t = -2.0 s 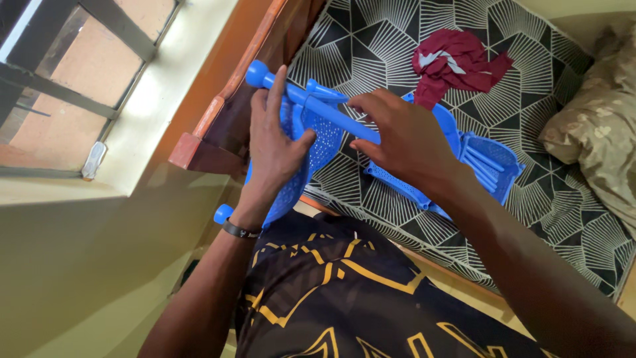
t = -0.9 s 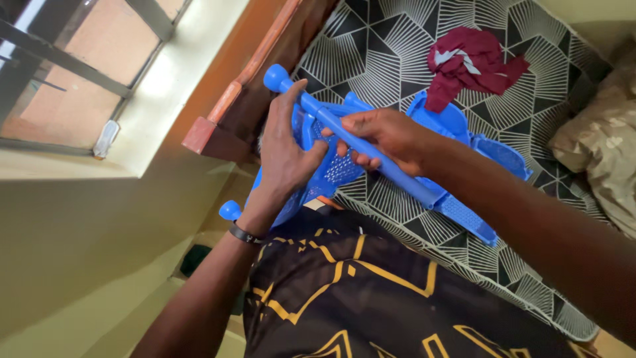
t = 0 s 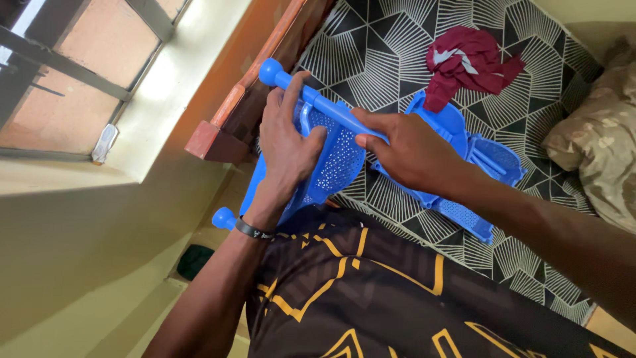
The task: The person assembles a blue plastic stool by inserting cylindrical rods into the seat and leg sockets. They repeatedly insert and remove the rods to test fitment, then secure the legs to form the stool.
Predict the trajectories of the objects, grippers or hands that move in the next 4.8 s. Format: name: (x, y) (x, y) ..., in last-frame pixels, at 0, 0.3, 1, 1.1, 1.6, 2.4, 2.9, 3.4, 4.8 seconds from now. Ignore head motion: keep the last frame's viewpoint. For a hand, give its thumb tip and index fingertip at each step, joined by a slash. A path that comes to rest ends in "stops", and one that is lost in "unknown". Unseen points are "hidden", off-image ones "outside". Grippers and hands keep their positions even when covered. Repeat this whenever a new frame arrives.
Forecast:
blue perforated plastic basket with feet: (323, 159) (324, 161) (318, 146) (318, 146) (327, 167) (323, 147) (336, 145) (340, 136) (321, 128)
blue plastic rod: (368, 131) (370, 136) (364, 124) (360, 122) (376, 129) (377, 119) (378, 86) (370, 77) (394, 118)
left hand: (319, 128)/(303, 72) (320, 131)/(307, 76) (318, 120)/(286, 61) (318, 119)/(282, 57) (334, 127)/(316, 71) (336, 117)/(313, 60) (316, 94)/(278, 51) (318, 92)/(236, 60) (294, 40)/(296, 76)
right hand: (353, 137)/(341, 104) (362, 140)/(348, 123) (354, 134)/(358, 101) (352, 134)/(359, 114) (360, 122)/(375, 139) (354, 115)/(366, 121) (414, 111)/(440, 31) (394, 81)/(413, 57) (408, 139)/(399, 108)

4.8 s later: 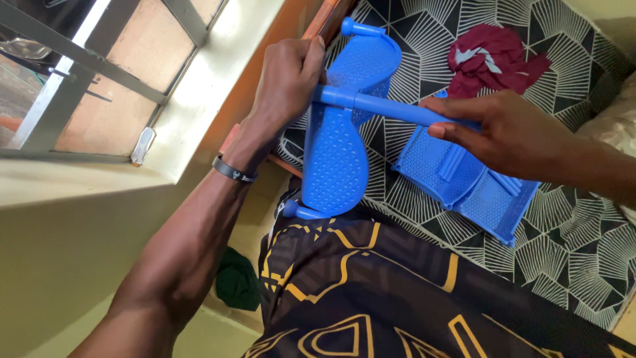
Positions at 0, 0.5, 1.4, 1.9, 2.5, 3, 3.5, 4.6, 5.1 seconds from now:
blue perforated plastic basket with feet: (343, 124) (347, 115) (353, 124) (353, 122) (374, 112) (368, 104) (376, 100) (377, 117) (372, 115)
blue plastic rod: (417, 115) (422, 110) (430, 134) (419, 133) (453, 93) (444, 40) (460, 36) (439, 63) hidden
left hand: (319, 37)/(319, 73) (326, 36)/(311, 64) (319, 53)/(315, 58) (330, 58)/(325, 56) (358, 175)/(329, 96) (370, 125)/(330, 84) (379, 86)/(359, 57) (351, 98)/(347, 91) (351, 96)/(342, 89)
right hand: (431, 136)/(422, 106) (413, 122)/(424, 112) (397, 133)/(427, 136) (398, 130)/(416, 145) (427, 99)/(438, 112) (365, 157)/(369, 115) (362, 141)/(381, 92) (433, 160)/(429, 159) (413, 167)/(407, 160)

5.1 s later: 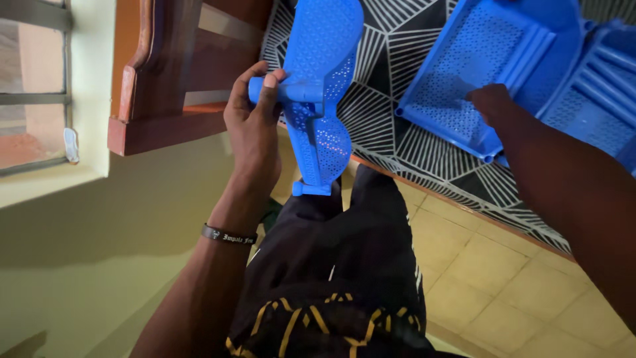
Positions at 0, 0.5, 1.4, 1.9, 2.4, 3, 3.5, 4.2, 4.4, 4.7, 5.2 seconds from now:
blue perforated plastic basket with feet: (321, 92) (324, 89) (309, 88) (297, 110) (255, 128) (237, 128) (245, 131) (241, 137) (220, 143) (171, 135) (184, 122)
blue plastic rod: hidden hidden hidden outside (359, 67) outside outside outside (298, 7) outside outside
blue plastic rod: (517, 56) (517, 56) (429, 76) (317, 88) (205, 114) (247, 168) (217, 192) (216, 199) (214, 209) (197, 227) (177, 247)
left hand: (270, 79)/(268, 65) (274, 74)/(273, 81) (240, 72)/(269, 81) (227, 80)/(259, 92) (199, 100)/(212, 103) (97, 83)/(159, 63) (100, 88)/(153, 68) (102, 96)/(153, 75) (76, 91)/(138, 80) (85, 116)/(92, 126) (93, 119)/(102, 121)
right hand: (469, 110)/(461, 100) (468, 122)/(472, 121) (434, 107)/(429, 105) (320, 142)/(312, 135) (247, 179)/(240, 161) (256, 271)/(246, 217) (212, 291)/(199, 246) (201, 300)/(183, 255) (204, 311)/(176, 264) (178, 336)/(146, 289) (142, 338)/(158, 288)

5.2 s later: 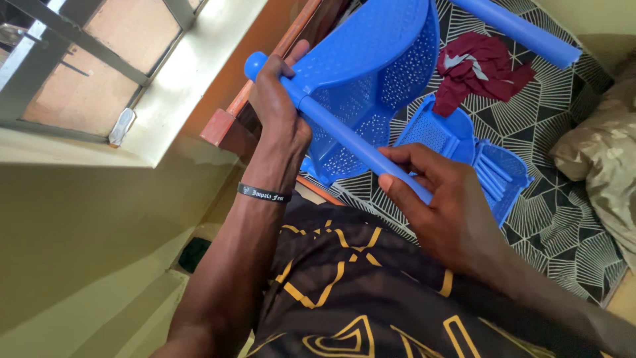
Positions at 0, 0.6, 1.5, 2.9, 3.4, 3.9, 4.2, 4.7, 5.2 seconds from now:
blue perforated plastic basket with feet: (360, 87) (351, 105) (350, 127) (392, 124) (421, 139) (492, 149) (494, 146) (476, 140) (449, 124)
blue plastic rod: (517, 28) (460, 34) (424, 27) (384, 20) (405, 37) (387, 44) (380, 39) (381, 33) (411, 36)
blue plastic rod: (366, 151) (385, 104) (412, 109) (466, 61) (456, 64) (421, 78) (410, 83) (405, 88) (387, 39)
left hand: (287, 66)/(285, 71) (303, 46)/(304, 54) (322, 82)/(310, 110) (368, 88)/(356, 106) (409, 137)/(390, 131) (414, 157)/(398, 157) (404, 159)/(392, 154) (394, 152)/(384, 137) (368, 114)/(368, 111)
right hand: (384, 181)/(381, 160) (387, 124)/(393, 103) (420, 124)/(432, 103) (555, 40)/(523, 36) unknown

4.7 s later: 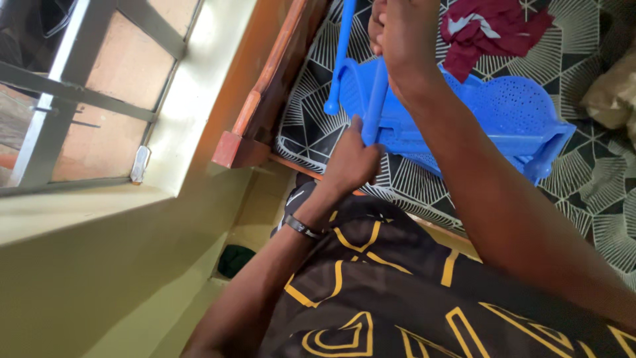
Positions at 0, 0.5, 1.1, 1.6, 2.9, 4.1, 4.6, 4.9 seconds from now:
blue perforated plastic basket with feet: (462, 119) (434, 107) (398, 86) (417, 114) (381, 112) (395, 146) (405, 155) (404, 154)
blue plastic rod: (346, 27) (379, 24) (415, 20) hidden hidden hidden hidden hidden
blue plastic rod: (380, 80) (354, 31) hidden hidden (396, 33) (378, 35) (395, 23) (382, 38)
left hand: (380, 146)/(370, 131) (349, 111)/(350, 107) (401, 140)/(389, 117) (415, 151)/(392, 113) (365, 116)/(359, 112) (376, 120)/(359, 71) (352, 57)/(392, 56) (344, 46)/(368, 49)
right hand: outside/(389, 12) (459, 140)/(469, 123) (417, 119)/(429, 116) (420, 102)/(408, 91) (391, 112)/(389, 100) (394, 120)/(400, 100) (383, 117)/(388, 101) (386, 118)/(395, 103)

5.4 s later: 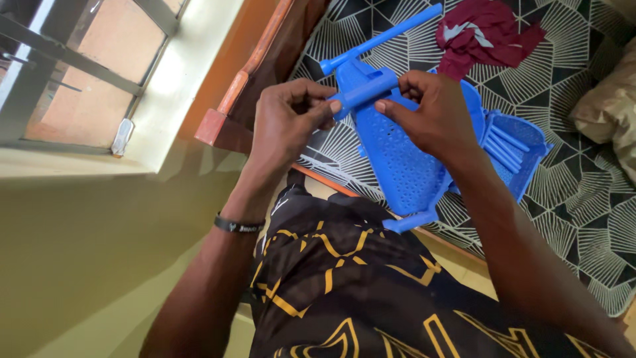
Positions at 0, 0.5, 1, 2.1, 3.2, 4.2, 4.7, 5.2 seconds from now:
blue perforated plastic basket with feet: (397, 149) (389, 132) (383, 120) (364, 109) (342, 109) (349, 104) (356, 120) (355, 115)
blue plastic rod: hidden (457, 98) (450, 107) (420, 106) (400, 106) (465, 88) (477, 111) hidden
blue plastic rod: (399, 29) (416, 13) (435, 14) (401, 29) (372, 45) (398, 2) outside outside
blue plastic rod: (453, 124) (453, 124) (453, 124) (453, 124) (453, 124) (458, 60) (428, 83) (425, 96)
left hand: (337, 103)/(337, 93) (349, 95)/(334, 75) (392, 101)/(299, 84) (347, 107)/(283, 86) (326, 104)/(272, 83) (308, 95)/(284, 92) (327, 99)/(283, 82) (322, 93)/(239, 68)
right hand: (377, 106)/(391, 95) (370, 101)/(391, 95) (360, 105)/(382, 104) (459, 100)/(450, 111) (411, 158)/(417, 155) (441, 75)/(412, 97) (427, 73)/(383, 67) (457, 93)/(411, 75)

